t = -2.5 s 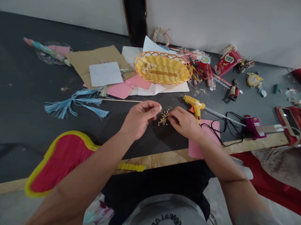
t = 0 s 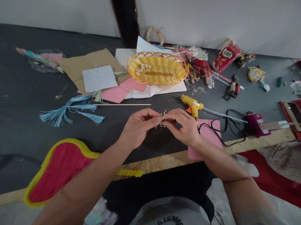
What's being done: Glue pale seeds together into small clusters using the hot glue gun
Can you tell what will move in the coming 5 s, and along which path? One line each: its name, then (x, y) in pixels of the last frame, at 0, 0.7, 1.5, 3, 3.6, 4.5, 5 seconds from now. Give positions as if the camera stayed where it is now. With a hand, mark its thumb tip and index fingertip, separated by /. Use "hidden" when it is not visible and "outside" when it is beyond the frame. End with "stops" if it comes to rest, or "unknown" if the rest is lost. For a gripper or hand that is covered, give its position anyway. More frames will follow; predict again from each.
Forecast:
small cluster of pale seeds: (162, 119) (163, 119) (163, 122) (171, 116) (171, 116) (166, 120) (158, 116)
left hand: (165, 119)/(160, 119) (165, 120)/(159, 114) (166, 123)/(159, 115) (162, 119)/(156, 114) (164, 124)/(157, 113) (166, 123)/(166, 119) (161, 117)/(159, 117)
right hand: (165, 122)/(162, 119) (165, 123)/(161, 118) (164, 124)/(160, 122) (172, 119)/(168, 115) (172, 119)/(168, 115) (169, 122)/(162, 118) (168, 122)/(167, 112)

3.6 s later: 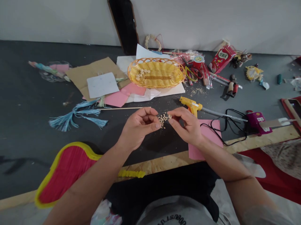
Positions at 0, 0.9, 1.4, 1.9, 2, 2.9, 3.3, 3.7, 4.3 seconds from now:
small cluster of pale seeds: (169, 117) (165, 121) (157, 117) (162, 123) (162, 123) (153, 119) (150, 117) (143, 112) (159, 129)
left hand: (163, 125)/(156, 114) (164, 124)/(165, 120) (159, 118)/(158, 119) (165, 126)/(163, 121) (164, 124)/(163, 121) (155, 118)/(155, 119) (151, 116)/(153, 119) (146, 109)/(146, 114) (161, 129)/(162, 127)
right hand: (170, 120)/(167, 116) (168, 123)/(161, 119) (167, 123)/(166, 113) (163, 125)/(162, 122) (166, 123)/(165, 123) (176, 115)/(177, 110) (179, 110)/(176, 111) (179, 109)/(177, 108) (175, 110)/(171, 109)

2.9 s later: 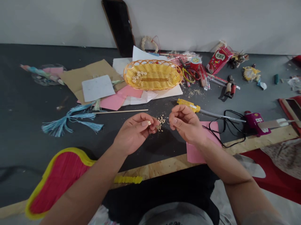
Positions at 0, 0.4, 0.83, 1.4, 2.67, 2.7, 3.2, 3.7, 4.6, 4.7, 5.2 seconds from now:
small cluster of pale seeds: (149, 123) (146, 122) (139, 116) (155, 134) (133, 114) (132, 115) (132, 128) (132, 113) (144, 118) stops
yellow hot glue gun: (189, 105) (189, 105) (189, 105) (189, 105) (189, 105) (189, 105) (189, 105) (189, 105) (189, 105) (189, 103) (193, 97)
left hand: (151, 123)/(151, 123) (147, 121)/(149, 124) (141, 114)/(142, 119) (157, 134)/(159, 132) (135, 115)/(136, 115) (135, 116)/(136, 115) (134, 128)/(136, 128) (134, 110)/(135, 113) (145, 120)/(146, 118) stops
right hand: (172, 119)/(174, 114) (176, 113)/(173, 114) (176, 112)/(174, 111) (172, 114)/(168, 112) (161, 131)/(157, 129) (160, 132)/(157, 130) (149, 141)/(155, 143) (223, 119)/(225, 137) (192, 134)/(187, 128) (197, 131)/(189, 128) (216, 116)/(207, 112)

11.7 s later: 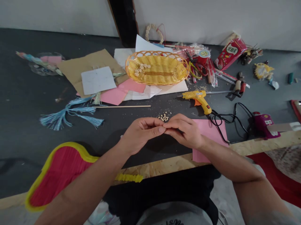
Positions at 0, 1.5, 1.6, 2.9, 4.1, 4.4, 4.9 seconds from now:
small cluster of pale seeds: (165, 129) (162, 124) (156, 116) (153, 121) (155, 118) (152, 114) (153, 114)
yellow hot glue gun: (196, 95) (196, 95) (196, 95) (200, 94) (198, 97) (191, 107) (187, 112)
left hand: (167, 129)/(167, 128) (164, 124)/(162, 124) (158, 117)/(155, 118) (155, 123)/(149, 121) (157, 120)/(157, 115) (153, 116)/(151, 113) (153, 116)/(151, 114)
right hand: (165, 131)/(163, 128) (172, 123)/(165, 120) (174, 119)/(167, 118) (206, 104)/(208, 103) (199, 106)/(195, 102) (198, 115)/(192, 109) (193, 120)/(186, 118)

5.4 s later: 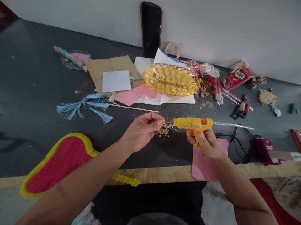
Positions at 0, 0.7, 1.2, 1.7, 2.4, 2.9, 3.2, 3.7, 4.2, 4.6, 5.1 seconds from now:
small cluster of pale seeds: (163, 121) (163, 122) (163, 121) (163, 120) (160, 116) (161, 118) (160, 118) (161, 118) (165, 122) (170, 130) (171, 133)
yellow hot glue gun: (195, 124) (195, 125) (195, 125) (194, 125) (201, 117) (202, 111) stops
left hand: (164, 123)/(161, 121) (165, 123)/(162, 121) (165, 123)/(161, 121) (164, 121)/(160, 121) (163, 119)/(159, 118) (164, 119)/(160, 118) (163, 119)/(160, 117) (164, 119)/(160, 118) (167, 123)/(164, 121) (173, 131)/(168, 130) (173, 134)/(169, 132)
right hand: (198, 133)/(191, 134) (198, 133)/(191, 136) (197, 133)/(190, 134) (196, 133)/(190, 134) (206, 122)/(201, 120) (211, 113)/(210, 116) (175, 132)/(167, 130) (182, 126)/(178, 128) (176, 130)/(175, 132) (176, 133)/(174, 133) (175, 134)/(171, 134)

